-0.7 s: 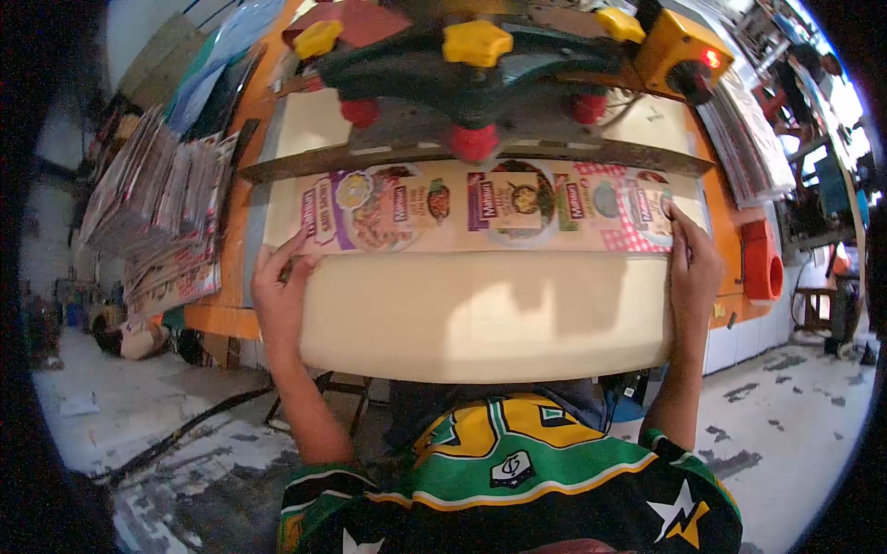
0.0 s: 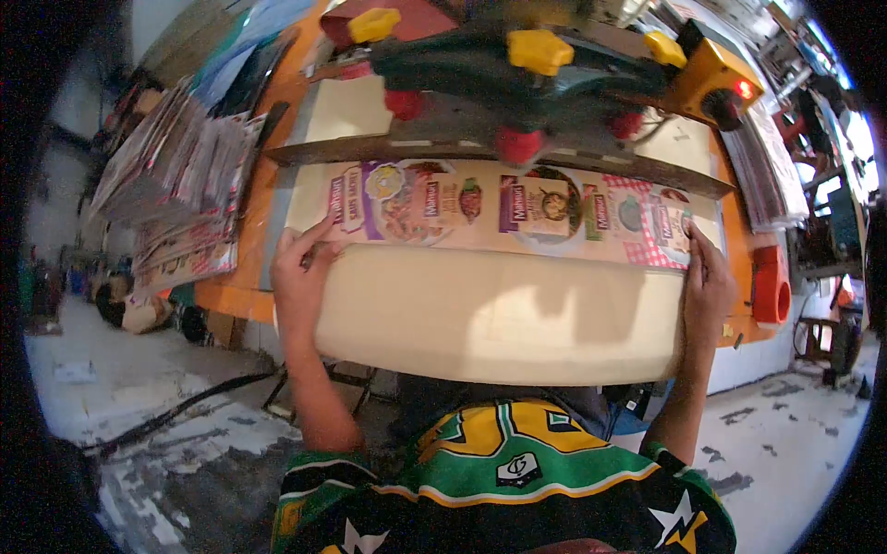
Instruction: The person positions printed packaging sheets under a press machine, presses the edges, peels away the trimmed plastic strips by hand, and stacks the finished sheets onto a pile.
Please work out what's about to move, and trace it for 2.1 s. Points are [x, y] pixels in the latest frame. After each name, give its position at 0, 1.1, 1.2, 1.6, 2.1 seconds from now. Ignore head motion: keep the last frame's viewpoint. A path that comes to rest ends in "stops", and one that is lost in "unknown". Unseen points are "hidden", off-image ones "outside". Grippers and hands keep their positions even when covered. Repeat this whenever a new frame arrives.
printed food packaging sheet: [516, 209] [533, 208] stops

